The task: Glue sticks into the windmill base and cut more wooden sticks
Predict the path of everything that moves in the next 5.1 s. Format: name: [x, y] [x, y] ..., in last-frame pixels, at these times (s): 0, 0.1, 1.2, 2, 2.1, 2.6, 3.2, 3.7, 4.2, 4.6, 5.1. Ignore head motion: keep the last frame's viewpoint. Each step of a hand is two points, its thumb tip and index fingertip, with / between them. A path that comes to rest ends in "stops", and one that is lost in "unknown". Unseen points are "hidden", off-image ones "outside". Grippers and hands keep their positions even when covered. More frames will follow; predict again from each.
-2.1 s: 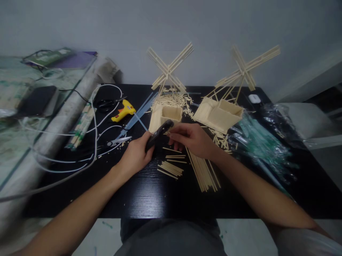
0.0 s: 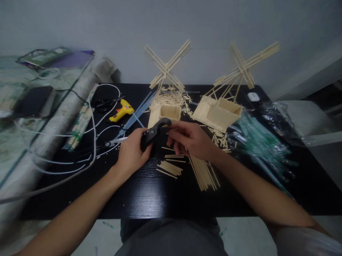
black hand cutter: [156, 132] [155, 132] [156, 133] [157, 132] [157, 131] [156, 132] [156, 133] [157, 132] [147, 127] [144, 124] [126, 118]
long thin wooden stick: [184, 147] [184, 146] [184, 148] [184, 147] [184, 147] [184, 147] [184, 147] [184, 147] [185, 146] [168, 134] [164, 134]
left hand: [149, 141]/[148, 131] [149, 141]/[148, 131] [149, 142]/[148, 135] [149, 142]/[148, 134] [149, 141]/[148, 134] [149, 142]/[148, 135] [148, 142]/[149, 135] [148, 143]/[148, 135] [153, 137]/[148, 142] [154, 135]/[152, 144] [147, 130]/[142, 130]
right hand: [166, 132]/[162, 131] [166, 132]/[162, 131] [167, 133]/[162, 132] [167, 133]/[161, 132] [167, 133]/[162, 132] [167, 133]/[163, 133] [167, 133]/[163, 134] [167, 133]/[162, 134] [168, 134]/[160, 127] [181, 113]/[189, 113] [183, 135]/[188, 133]

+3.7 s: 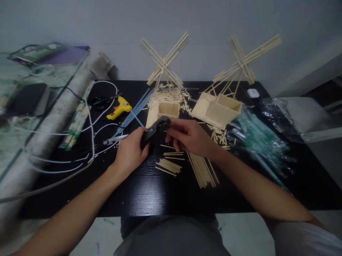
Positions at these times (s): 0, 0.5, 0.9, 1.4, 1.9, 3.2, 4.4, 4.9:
black hand cutter: [156, 130] [145, 125] [142, 122] [123, 116] [141, 127] [155, 129] [159, 138] [158, 136]
long thin wooden stick: [183, 145] [183, 144] [167, 131] [163, 132] [179, 143] [184, 146] [181, 150] [180, 147]
left hand: [147, 141]/[147, 133] [151, 135]/[147, 140] [152, 133]/[150, 142] [146, 128]/[141, 128] [150, 135]/[148, 138] [151, 137]/[147, 146] [155, 141]/[145, 152] [154, 139]/[144, 150]
right hand: [165, 131]/[161, 132] [167, 131]/[159, 125] [180, 110]/[188, 111] [182, 132]/[187, 130] [163, 136]/[158, 133] [165, 129]/[163, 128] [171, 146]/[162, 130] [168, 137]/[169, 128]

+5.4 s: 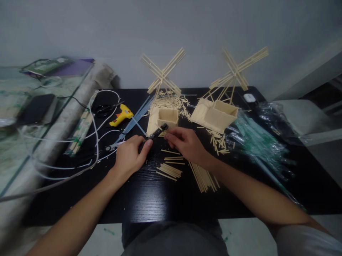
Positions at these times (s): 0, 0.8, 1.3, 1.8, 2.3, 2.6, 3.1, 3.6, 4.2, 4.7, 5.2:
black hand cutter: [155, 134] [154, 135] [155, 136] [160, 142] [158, 141] [153, 132] [152, 131] [148, 135] [144, 131] [141, 128] [139, 127]
long thin wooden stick: [180, 149] [183, 152] [182, 153] [181, 155] [181, 154] [182, 154] [180, 154] [175, 157] [173, 162] [163, 148] [163, 145]
long thin wooden stick: [208, 164] [208, 164] [208, 164] [208, 164] [208, 164] [208, 164] [208, 164] [208, 164] [207, 162] [210, 159] [206, 146]
left hand: [149, 141]/[145, 149] [147, 143]/[142, 153] [149, 142]/[142, 153] [153, 146]/[145, 156] [155, 144]/[144, 155] [150, 137]/[140, 152] [149, 138]/[141, 154] [158, 147]/[155, 149] [154, 142]/[148, 150] [150, 139]/[146, 144] [145, 137]/[143, 139]
right hand: [163, 134]/[166, 142] [164, 138]/[166, 145] [164, 142]/[165, 130] [167, 148]/[160, 136] [167, 147]/[160, 133] [168, 147]/[161, 135] [166, 151]/[166, 140] [161, 153]/[162, 145] [196, 136]/[196, 136] [200, 143]/[198, 140] [195, 131]/[196, 131]

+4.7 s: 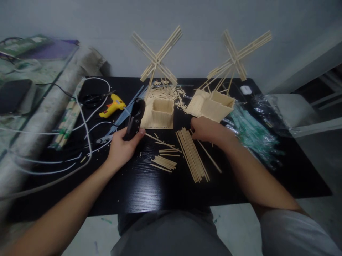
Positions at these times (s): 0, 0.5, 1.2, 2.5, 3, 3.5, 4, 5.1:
black hand cutter: [134, 119] [132, 118] [138, 121] [151, 130] stops
long thin wooden stick: [205, 151] [202, 138] [194, 141] [173, 142] stops
left hand: [144, 131]/[140, 136] [139, 129]/[137, 131] [139, 132]/[138, 134] [148, 138]/[144, 134] [149, 138]/[144, 136] [149, 138]/[144, 137] [149, 138]/[143, 139] [143, 141]/[140, 142]
right hand: [196, 135]/[194, 133] [191, 123]/[192, 123] [183, 127]/[175, 123] [156, 127]/[157, 129] [156, 129]/[156, 129] [156, 129]/[156, 131] [156, 129]/[156, 132] [156, 130]/[158, 137]

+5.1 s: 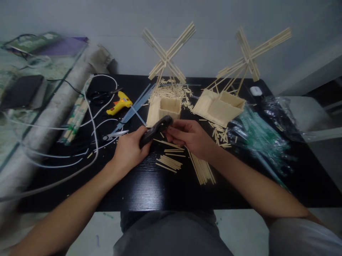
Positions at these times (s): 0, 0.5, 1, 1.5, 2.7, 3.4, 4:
black hand cutter: [156, 130] [156, 132] [156, 133] [155, 129] [156, 132] [153, 138] [155, 135]
right hand: [165, 129]/[166, 136] [166, 131]/[166, 137] [168, 134]/[166, 140] [164, 133]/[166, 129] [167, 134]/[167, 138] [166, 142]/[165, 148] [166, 138]/[165, 145]

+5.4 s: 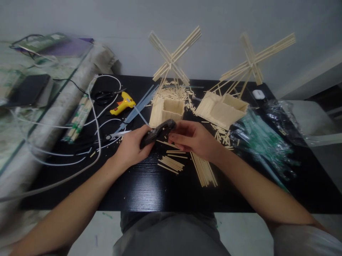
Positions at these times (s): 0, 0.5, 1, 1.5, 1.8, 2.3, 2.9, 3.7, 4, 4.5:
black hand cutter: [158, 132] [158, 132] [159, 132] [159, 130] [159, 130] [147, 119] [129, 109] [126, 108] [127, 109] [133, 111]
long thin wooden stick: [184, 140] [185, 141] [185, 143] [186, 143] [186, 143] [186, 142] [169, 123] [163, 135] [161, 139] [161, 142]
left hand: [151, 140]/[152, 138] [152, 139]/[155, 134] [152, 139]/[154, 136] [152, 139]/[153, 138] [153, 139]/[153, 139] [155, 131]/[151, 137] [148, 126]/[150, 128] [145, 124]/[142, 126] stops
right hand: [169, 139]/[169, 136] [169, 135]/[167, 138] [169, 133]/[168, 141] [167, 132]/[168, 138] [168, 132]/[167, 135] [171, 129]/[164, 121] [181, 113]/[190, 117] [179, 145]/[179, 147] [174, 148]/[174, 148] [175, 145]/[175, 148]

